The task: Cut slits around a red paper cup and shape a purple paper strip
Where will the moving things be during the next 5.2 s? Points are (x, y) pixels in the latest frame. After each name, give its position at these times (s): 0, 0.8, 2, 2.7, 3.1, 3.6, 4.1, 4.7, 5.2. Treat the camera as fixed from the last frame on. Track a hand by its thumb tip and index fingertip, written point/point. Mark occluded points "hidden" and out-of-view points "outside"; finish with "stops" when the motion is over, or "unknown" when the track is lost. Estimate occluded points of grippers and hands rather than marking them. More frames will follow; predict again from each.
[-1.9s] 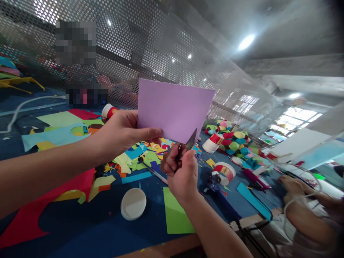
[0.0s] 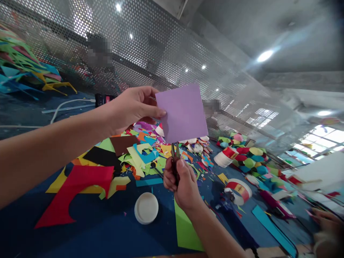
purple paper sheet: (182, 113) (187, 128) (192, 127) (199, 125) (204, 131) (203, 144) (207, 143) (208, 148) (206, 147)
scissors with dark red handles: (176, 161) (176, 161) (179, 160) (183, 158) stops
left hand: (169, 112)/(165, 104) (172, 127)/(171, 114) (174, 127)/(172, 113) (180, 124)/(175, 119) (181, 144)/(172, 148) (180, 152)/(167, 156) (180, 154)/(170, 159) (179, 158)/(168, 164) (179, 160)/(170, 166)
right hand: (178, 157)/(168, 170) (178, 157)/(167, 169) (178, 158)/(175, 174) (181, 156)/(178, 174) (184, 158)/(178, 175) (189, 157)/(181, 178) (186, 157)/(182, 177) (184, 156)/(183, 176) (183, 155)/(181, 177)

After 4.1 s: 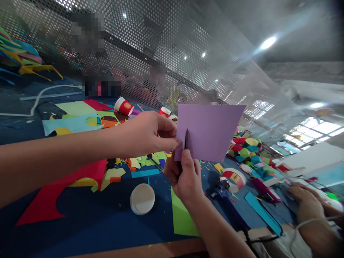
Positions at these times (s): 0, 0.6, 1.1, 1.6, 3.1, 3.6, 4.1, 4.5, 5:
purple paper sheet: (209, 132) (210, 137) (207, 136) (184, 108) (206, 138) (206, 141) (203, 140) (163, 183) (163, 183)
narrow purple paper strip: hidden hidden hidden hidden (182, 157) (182, 160) (180, 159) (175, 150) (168, 157)
scissors with dark red handles: (185, 148) (184, 150) (183, 148) (177, 149) hidden (189, 150) stops
left hand: (178, 144)/(167, 149) (176, 148)/(164, 155) (177, 150)/(167, 157) (168, 112)/(159, 123) (180, 143)/(166, 154) (176, 150)/(169, 161) (179, 152)/(167, 162) (173, 143)/(163, 151) (175, 147)/(169, 155)
right hand: (185, 147)/(180, 168) (183, 146)/(180, 166) (181, 145)/(179, 168) (178, 148)/(171, 166) unknown

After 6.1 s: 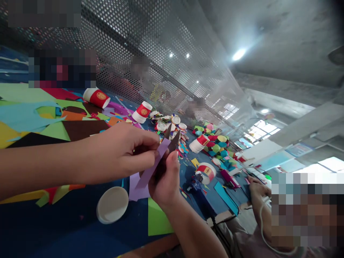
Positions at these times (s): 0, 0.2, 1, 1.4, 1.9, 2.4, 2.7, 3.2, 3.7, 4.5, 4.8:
narrow purple paper strip: (154, 164) (153, 165) (148, 156) (145, 151) (147, 161) (146, 162) (147, 163) (147, 163) (147, 163) (140, 143) (148, 142)
scissors with dark red handles: (168, 150) (167, 149) (170, 145) (165, 148) (166, 152) (167, 153) (167, 152) (167, 153) (168, 153) (161, 152) (161, 150)
right hand: (173, 150)/(151, 157) (170, 149)/(151, 155) (175, 145)/(158, 156) (175, 144)/(154, 161) (173, 147)/(155, 170) (177, 149)/(155, 171) (178, 150)/(156, 173) (176, 147)/(157, 171) (177, 151)/(158, 174) (171, 145)/(150, 164) (170, 143)/(151, 163)

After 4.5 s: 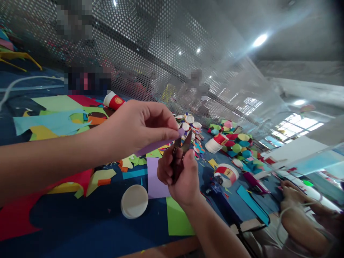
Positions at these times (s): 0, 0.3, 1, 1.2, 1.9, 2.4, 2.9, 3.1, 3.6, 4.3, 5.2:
narrow purple paper strip: (159, 143) (167, 143) (166, 141) (154, 147) (167, 162) (166, 163) (177, 147) (175, 146) (161, 120) (168, 109) (168, 112)
scissors with dark red handles: (179, 153) (179, 150) (180, 151) (178, 152) (183, 150) (184, 150) (190, 148) (191, 149) (198, 151) (177, 154) (172, 153)
left hand: (182, 135)/(176, 134) (176, 141)/(175, 134) (175, 138)/(170, 135) (177, 135)/(173, 131) (178, 146)/(171, 137) (182, 147)/(174, 141) (177, 143)/(179, 145) (171, 140)/(175, 134) unknown
right hand: (190, 145)/(168, 165) (189, 144)/(169, 164) (190, 144)/(168, 164) (188, 143)/(168, 163) (191, 145)/(176, 166) (189, 144)/(176, 167) (175, 146)/(177, 156) (173, 146)/(177, 153) (180, 141)/(183, 159) (193, 144)/(166, 165) (187, 145)/(162, 166)

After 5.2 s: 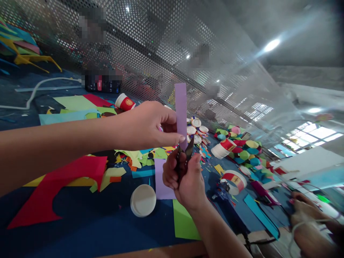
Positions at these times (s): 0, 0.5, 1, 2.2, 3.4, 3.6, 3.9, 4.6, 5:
narrow purple paper strip: (181, 116) (182, 117) (182, 117) (183, 123) (174, 137) (175, 134) (173, 133) stops
scissors with dark red handles: (183, 156) (184, 157) (187, 158) (189, 157) (201, 156) (200, 156) (195, 155) stops
left hand: (183, 138)/(173, 144) (182, 139)/(174, 144) (184, 139)/(176, 146) (182, 143)/(181, 148) (192, 151)/(187, 143) (192, 151)/(188, 143) (194, 146)/(186, 143) (192, 148)/(184, 147) (193, 146)/(187, 144)
right hand: (199, 149)/(172, 168) (200, 149)/(173, 169) (204, 151)/(176, 169) (204, 152)/(177, 171) (222, 153)/(182, 167) (222, 152)/(182, 168) (213, 150)/(180, 165) stops

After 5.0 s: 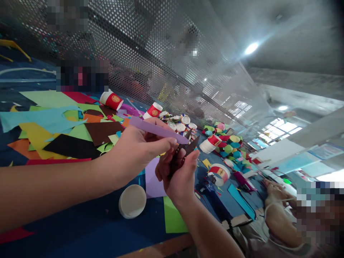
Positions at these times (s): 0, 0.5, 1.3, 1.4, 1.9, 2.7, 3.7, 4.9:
narrow purple paper strip: (159, 131) (168, 116) (163, 120) (162, 119) (165, 135) (167, 144) (169, 148) (162, 134)
scissors with dark red handles: (183, 153) (180, 154) (186, 154) (185, 154) (187, 154) (188, 156) (191, 156) (200, 154)
left hand: (181, 143)/(175, 142) (177, 142)/(178, 139) (184, 142)/(180, 138) (184, 139)/(181, 137) (181, 147)/(183, 149) (186, 148)/(176, 163) (183, 148)/(175, 168) (182, 150)/(176, 153)
right hand: (199, 145)/(168, 163) (197, 150)/(165, 164) (204, 149)/(169, 166) (205, 149)/(168, 165) (209, 150)/(171, 165) (213, 150)/(172, 167) (214, 150)/(174, 171) (224, 150)/(181, 163)

